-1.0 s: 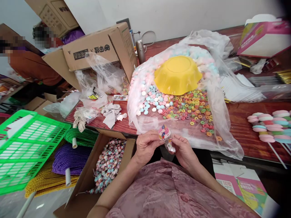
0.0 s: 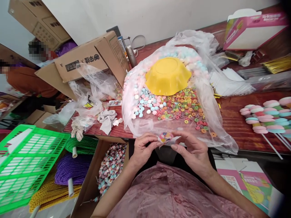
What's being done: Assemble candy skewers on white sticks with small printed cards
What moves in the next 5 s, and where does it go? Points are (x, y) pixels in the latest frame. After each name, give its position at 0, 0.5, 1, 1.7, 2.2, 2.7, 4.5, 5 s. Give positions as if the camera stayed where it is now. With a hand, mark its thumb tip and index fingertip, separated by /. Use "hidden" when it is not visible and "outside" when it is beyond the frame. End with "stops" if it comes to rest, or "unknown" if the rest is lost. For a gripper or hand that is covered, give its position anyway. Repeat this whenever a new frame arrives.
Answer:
clear printed candy wrapper: (167, 138) (138, 121) (161, 135) (149, 116) (157, 119) (159, 121) (162, 125) (167, 129)
left hand: (161, 142)/(161, 141) (140, 128)/(136, 126) (153, 136)/(155, 137) (143, 119)/(145, 118) (149, 122)/(151, 121) (150, 124)/(154, 123) (156, 127)/(156, 127) (160, 130)/(161, 129)
right hand: (173, 143)/(173, 134) (199, 137)/(198, 131) (191, 145)/(189, 133) (278, 71)/(270, 73) (220, 73)/(235, 68) (242, 49)/(255, 49) (236, 127)/(221, 117) (235, 130)/(218, 120)

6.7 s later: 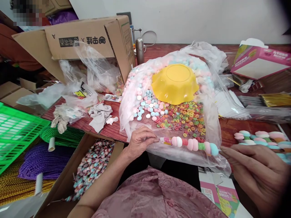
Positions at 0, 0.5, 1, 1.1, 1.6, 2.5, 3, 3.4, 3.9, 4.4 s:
clear printed candy wrapper: (165, 140) (169, 142) (169, 144) (170, 143) (168, 141) (167, 145) (166, 144) (164, 141) (165, 143) (171, 146)
pastel candy skewer on white stick: (196, 145) (190, 146) (185, 146) (186, 143) (190, 144) (180, 147) (170, 143) (170, 141) (169, 144) (169, 147)
left hand: (159, 141)/(158, 140) (162, 144)/(162, 142) (177, 161)/(185, 139) (177, 159)/(182, 138) (176, 157)/(174, 138) (177, 155)/(170, 143) (181, 160)/(180, 142) (173, 151)/(172, 136) (174, 152)/(164, 142) (180, 146)/(177, 144)
right hand: (228, 155)/(220, 148) (223, 153)/(213, 151) (216, 148)/(205, 146) (215, 146)/(205, 144) (221, 150)/(213, 147) (203, 148)/(200, 150) (191, 144)/(182, 142) (199, 142)/(194, 143) (195, 146)/(188, 150) (186, 140)/(184, 141)

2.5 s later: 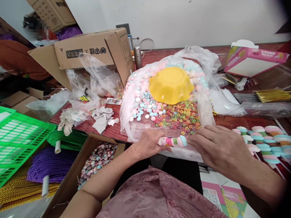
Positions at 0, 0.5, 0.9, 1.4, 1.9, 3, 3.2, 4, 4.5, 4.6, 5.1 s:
clear printed candy wrapper: (165, 141) (163, 140) (161, 138) (163, 140) (166, 140) (164, 146) (163, 153) (161, 158) (173, 154) (180, 149) (170, 142)
pastel candy skewer on white stick: (176, 142) (167, 139) (166, 137) (166, 140) (164, 142) (165, 144) (164, 151) (163, 155) (173, 154) (181, 149) (173, 140)
left hand: (173, 150)/(167, 140) (176, 154)/(176, 138) (170, 147)/(169, 132) (171, 148)/(162, 139) (173, 139)/(173, 139) (170, 136)/(171, 141) (170, 140)/(169, 148) (174, 147)/(169, 153) (184, 152)/(178, 159) (185, 151)/(182, 157) (175, 144)/(172, 150)
right hand: (195, 141)/(193, 143) (183, 138)/(176, 137) (191, 135)/(187, 137) (189, 140)/(183, 144) (179, 134)/(177, 135) (168, 130)/(168, 129) (176, 125)/(177, 122) (179, 148)/(170, 143) (186, 151)/(185, 152) (186, 148)/(187, 152) (253, 153)/(248, 155)

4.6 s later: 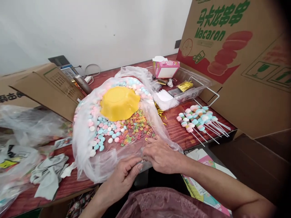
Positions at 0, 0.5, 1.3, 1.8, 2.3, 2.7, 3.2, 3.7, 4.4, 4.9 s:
clear printed candy wrapper: (141, 163) (131, 162) (122, 175) (126, 170) (130, 161) (135, 159) (122, 163) (117, 166) (119, 206) hidden
pastel candy skewer on white stick: (142, 162) (133, 158) (124, 171) (127, 165) (131, 160) (136, 158) (123, 159) (118, 161) (124, 205) hidden
gold twist tie: hidden hidden hidden hidden hidden (181, 140) (120, 163) (114, 164) hidden hidden
left hand: (143, 164)/(145, 170) (134, 161)/(135, 168) (125, 166)/(126, 166) (129, 167)/(129, 166) (132, 165)/(133, 164) (135, 163)/(139, 164) (123, 164)/(129, 165) (116, 163)/(120, 168) (128, 208)/(136, 201) (126, 164)/(127, 159)
right hand: (147, 158)/(149, 161) (187, 134)/(186, 136) (191, 134)/(191, 135) (190, 134)/(190, 137) (187, 137)/(187, 140) (178, 141)/(177, 141) (128, 161)/(121, 162) (121, 166)/(124, 165) (133, 192)/(132, 195) (135, 148)/(135, 150)

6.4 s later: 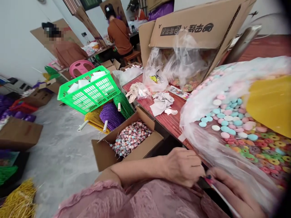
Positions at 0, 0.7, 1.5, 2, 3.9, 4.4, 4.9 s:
stack of printed candy wrappers: (179, 93) (179, 93) (179, 93) (179, 93) (185, 93) (190, 74) (241, 168)
left hand: (202, 179)/(193, 179) (203, 160)/(206, 165) (207, 126)/(212, 126) (216, 130)/(217, 129) (182, 94)/(185, 94) (183, 78)/(193, 75) (242, 174)/(245, 172)
right hand: (199, 175)/(201, 181) (270, 207)/(249, 186) outside unknown

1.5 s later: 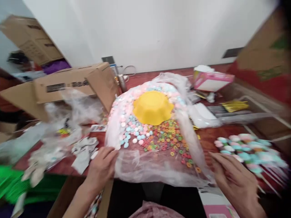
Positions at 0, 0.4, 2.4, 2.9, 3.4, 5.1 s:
stack of printed candy wrappers: (98, 128) (98, 128) (108, 126) (90, 119) (151, 165) (154, 167)
left hand: (117, 154)/(121, 152) (122, 154)/(125, 151) (105, 128)/(109, 126) (86, 124)/(94, 118) (154, 168)/(156, 164) (147, 164)/(150, 163)
right hand: (217, 162)/(213, 157) (224, 104)/(221, 103) unknown

